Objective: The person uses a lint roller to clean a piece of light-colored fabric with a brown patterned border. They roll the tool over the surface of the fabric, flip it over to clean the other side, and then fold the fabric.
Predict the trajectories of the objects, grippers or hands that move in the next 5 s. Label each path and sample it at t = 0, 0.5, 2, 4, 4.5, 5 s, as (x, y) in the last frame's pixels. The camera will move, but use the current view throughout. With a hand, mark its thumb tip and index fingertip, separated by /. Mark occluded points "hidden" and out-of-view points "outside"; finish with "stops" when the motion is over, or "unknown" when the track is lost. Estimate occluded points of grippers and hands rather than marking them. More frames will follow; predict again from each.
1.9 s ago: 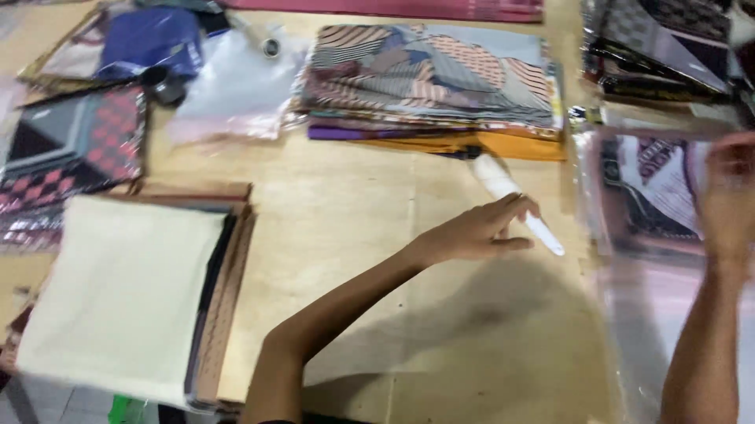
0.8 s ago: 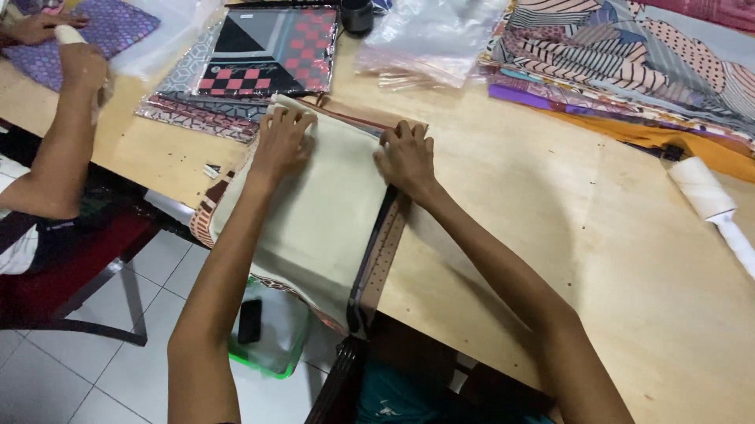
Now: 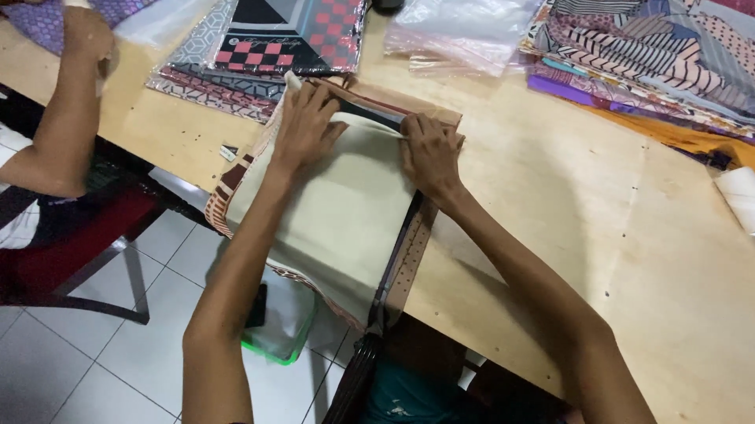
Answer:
cream scarf with brown patterned border: (336, 210) (427, 251) (592, 353) (669, 325) (638, 297) hidden
left hand: (347, 124)/(337, 111) (381, 294)/(372, 311) outside (457, 159)/(424, 167) (458, 163)/(447, 163) unknown
right hand: (403, 141)/(404, 135) (508, 168)/(492, 164) outside/(745, 320) unknown

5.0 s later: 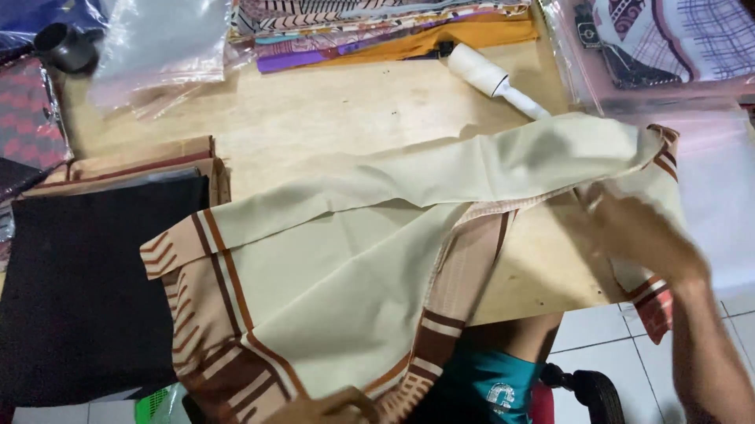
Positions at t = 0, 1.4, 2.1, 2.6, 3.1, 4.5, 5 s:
cream scarf with brown patterned border: hidden (423, 308) outside (438, 386) (412, 364) (428, 399) (442, 356)
right hand: (564, 220)/(588, 206) (660, 323)/(629, 277) outside outside (680, 337)/(720, 324) unknown

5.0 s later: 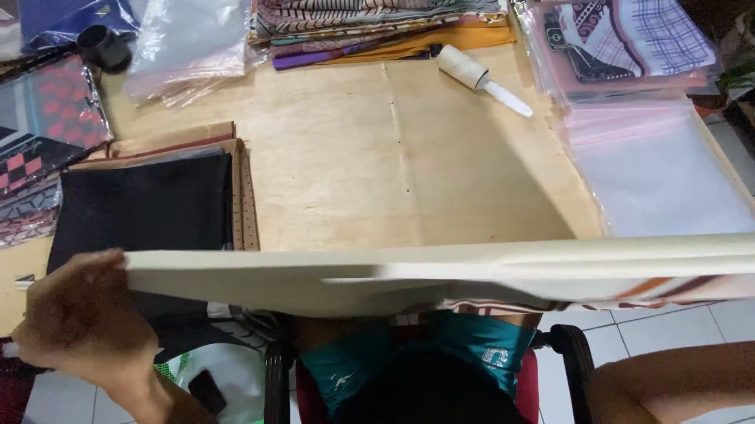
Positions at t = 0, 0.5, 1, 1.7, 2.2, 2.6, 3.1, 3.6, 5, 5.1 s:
cream scarf with brown patterned border: (425, 277) (427, 208) (410, 219) (409, 222) (399, 202) stops
white lint roller: (480, 79) (480, 79) (480, 79) (474, 71) (487, 51) (497, 113) (508, 122) (536, 140) (551, 140) (547, 143)
left hand: (100, 256)/(109, 263) (124, 135)/(116, 108) (255, 141)/(260, 142) (255, 153)/(265, 150) (391, 328)/(392, 309) (356, 420)/(359, 408) (277, 380)/(284, 378) (392, 369)/(392, 358) (277, 228)/(262, 201) (331, 219)/(314, 186)

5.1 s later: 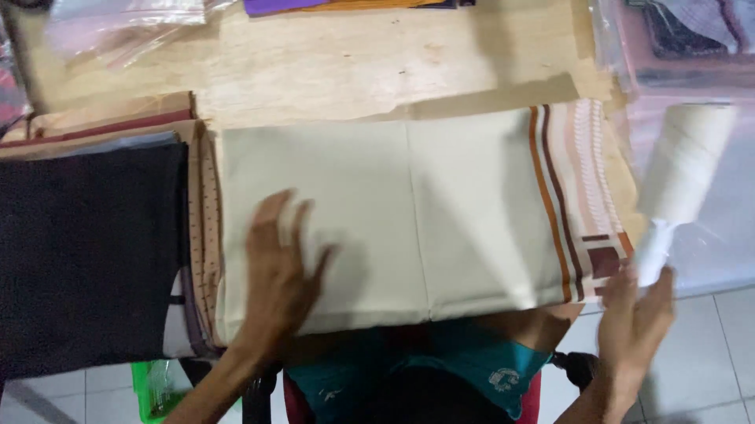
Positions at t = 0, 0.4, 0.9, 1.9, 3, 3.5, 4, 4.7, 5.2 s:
cream scarf with brown patterned border: (419, 219) (419, 219) (419, 219) (419, 219) (430, 238) (451, 415) (472, 265) (442, 216) (433, 213)
white lint roller: (675, 188) (471, 270) (501, 256) outside (630, 30) (683, 64) (731, 95) (637, 76) (579, 64)
left hand: (332, 243)/(309, 202) (450, 294)/(448, 194) (452, 294)/(452, 194) (424, 216)/(412, 150) (308, 181)/(294, 181) outside (342, 220)/(328, 223) (328, 139)/(292, 143) (337, 142)/(289, 153)
right hand: (630, 269)/(631, 265) (495, 341)/(503, 315) (518, 311)/(531, 296) (671, 265)/(670, 275) (615, 83)/(621, 70) unknown

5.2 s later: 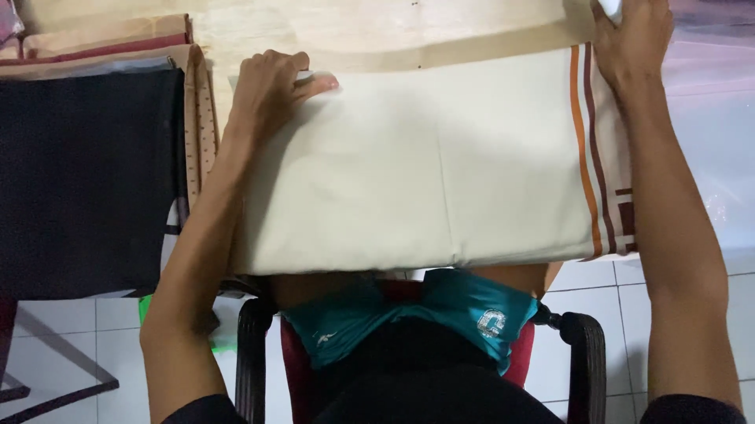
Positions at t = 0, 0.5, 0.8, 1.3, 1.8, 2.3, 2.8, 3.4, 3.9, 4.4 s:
white lint roller: (610, 7) outside outside (504, 228) (564, 228) (579, 186) (618, 89) (610, 102) (464, 142) (667, 106)
left hand: (339, 82)/(289, 91) (331, 70)/(306, 81) (311, 67)/(300, 57) (454, 178)/(465, 101) (455, 176)/(466, 95) (462, 167)/(461, 72) (463, 170)/(450, 66) (461, 171)/(450, 68) (445, 112)/(441, 54) (454, 140)/(447, 76)
right hand: outside (601, 14)/outside outside (500, 280)/(517, 258) (607, 285)/(619, 273) (564, 263)/(564, 239) (597, 140)/(607, 124) (604, 153)/(621, 140) (468, 200)/(479, 180) (650, 159)/(665, 143)

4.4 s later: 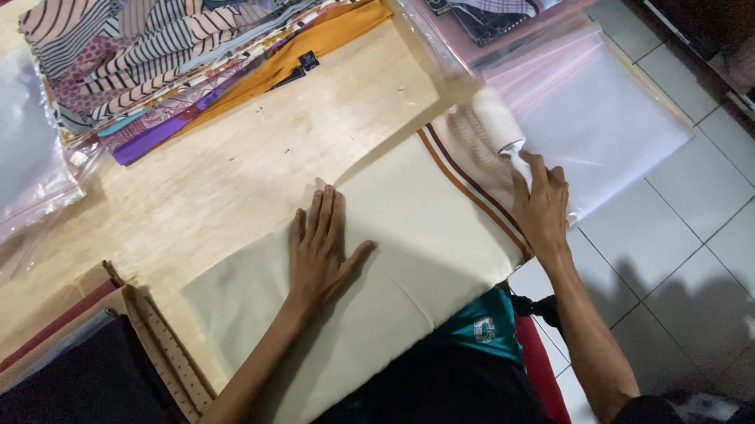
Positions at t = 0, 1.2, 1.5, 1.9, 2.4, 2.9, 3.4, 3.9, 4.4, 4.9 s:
white lint roller: (505, 132) (465, 269) (558, 208) (521, 233) (447, 280) (565, 220) (561, 208) (499, 243) (442, 262) (513, 214)
left hand: (374, 242)/(342, 195) (416, 326)/(397, 232) (412, 330)/(396, 230) (413, 331)/(396, 230) (416, 324)/(398, 230) (413, 331)/(397, 230) (414, 332)/(396, 231) (412, 331)/(385, 225) stops
right hand: (518, 171)/(520, 156) (489, 312)/(490, 284) (540, 272)/(546, 257) (529, 283)/(535, 264) (482, 326)/(478, 298) (570, 276)/(577, 256) (567, 255)/(572, 238) (512, 285)/(516, 268) (461, 301)/(456, 281) (522, 262)/(528, 243)

